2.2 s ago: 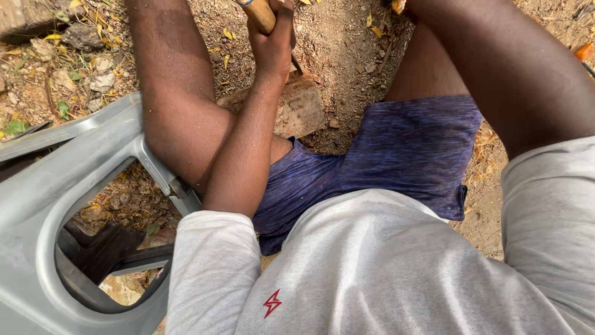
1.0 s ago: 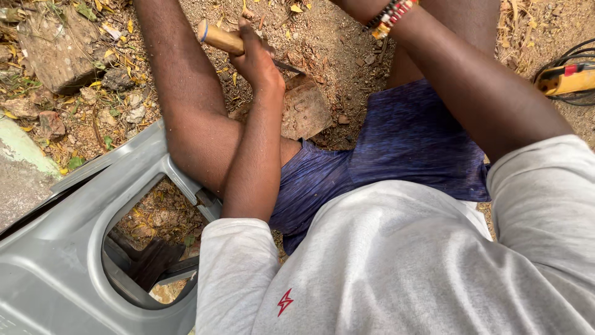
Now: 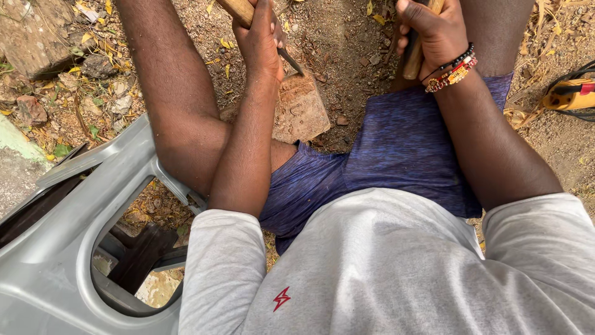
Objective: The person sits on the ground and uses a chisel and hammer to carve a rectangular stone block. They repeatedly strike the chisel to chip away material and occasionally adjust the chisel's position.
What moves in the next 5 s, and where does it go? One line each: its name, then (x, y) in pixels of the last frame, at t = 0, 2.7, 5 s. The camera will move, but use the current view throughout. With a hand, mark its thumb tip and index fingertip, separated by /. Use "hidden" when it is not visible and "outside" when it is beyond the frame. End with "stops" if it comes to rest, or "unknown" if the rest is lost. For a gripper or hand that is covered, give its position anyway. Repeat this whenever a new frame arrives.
wooden-handled chisel: (262, 32) (259, 35) (255, 43)
wooden mallet: (421, 33) outside hidden
left hand: (266, 1)/(265, 16) (251, 4)/(259, 11) (259, 18)/(261, 29)
right hand: (401, 4)/(406, 10) (353, 16)/outside unknown

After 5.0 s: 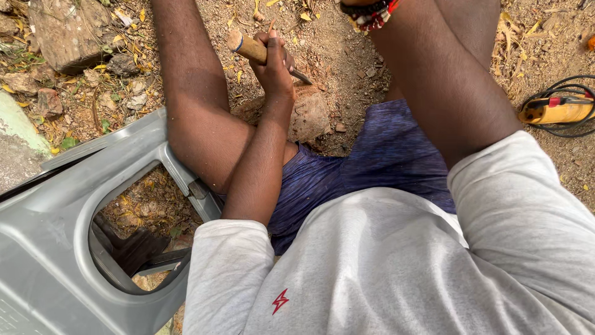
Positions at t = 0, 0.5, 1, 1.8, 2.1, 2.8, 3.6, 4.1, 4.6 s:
wooden-handled chisel: (270, 60) (270, 59) (288, 62) (270, 39) (276, 39) (288, 38) (299, 40) (286, 46) (304, 54)
wooden mallet: hidden hidden hidden (410, 28) (402, 37) (405, 37) (437, 35) (463, 34) (355, 27)
left hand: (275, 39)/(276, 48) (273, 36)/(273, 50) (293, 40)/(288, 53) (281, 22)/(277, 26) (283, 17)/(277, 23) (304, 19)/(300, 29) (322, 36)/(317, 40) (311, 36)/(303, 39) (324, 48)/(319, 39)

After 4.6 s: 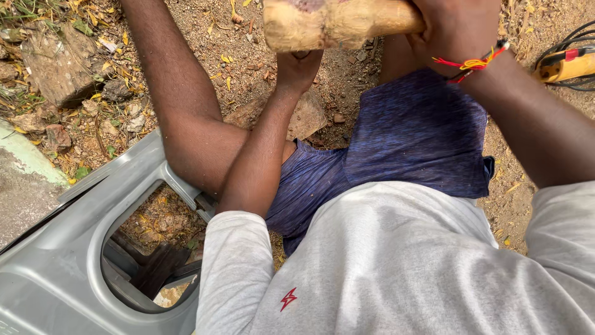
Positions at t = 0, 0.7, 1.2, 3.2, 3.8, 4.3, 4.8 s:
wooden-handled chisel: (300, 54) (272, 49) (282, 43) hidden hidden hidden (276, 47)
wooden mallet: (349, 20) (466, 10) (486, 5) (267, 66) (224, 32) hidden hidden
left hand: (320, 44)/(314, 35) (294, 30)/(292, 38) (287, 21)/(281, 27) (270, 54)/(268, 60) (266, 50)/(262, 53) (291, 41)/(286, 44) (292, 28)/(291, 42)
right hand: (410, 21)/(412, 4) (454, 31)/(462, 13) (473, 28)/(479, 13) (330, 17)/(325, 3) (328, 18)/(330, 2) unknown

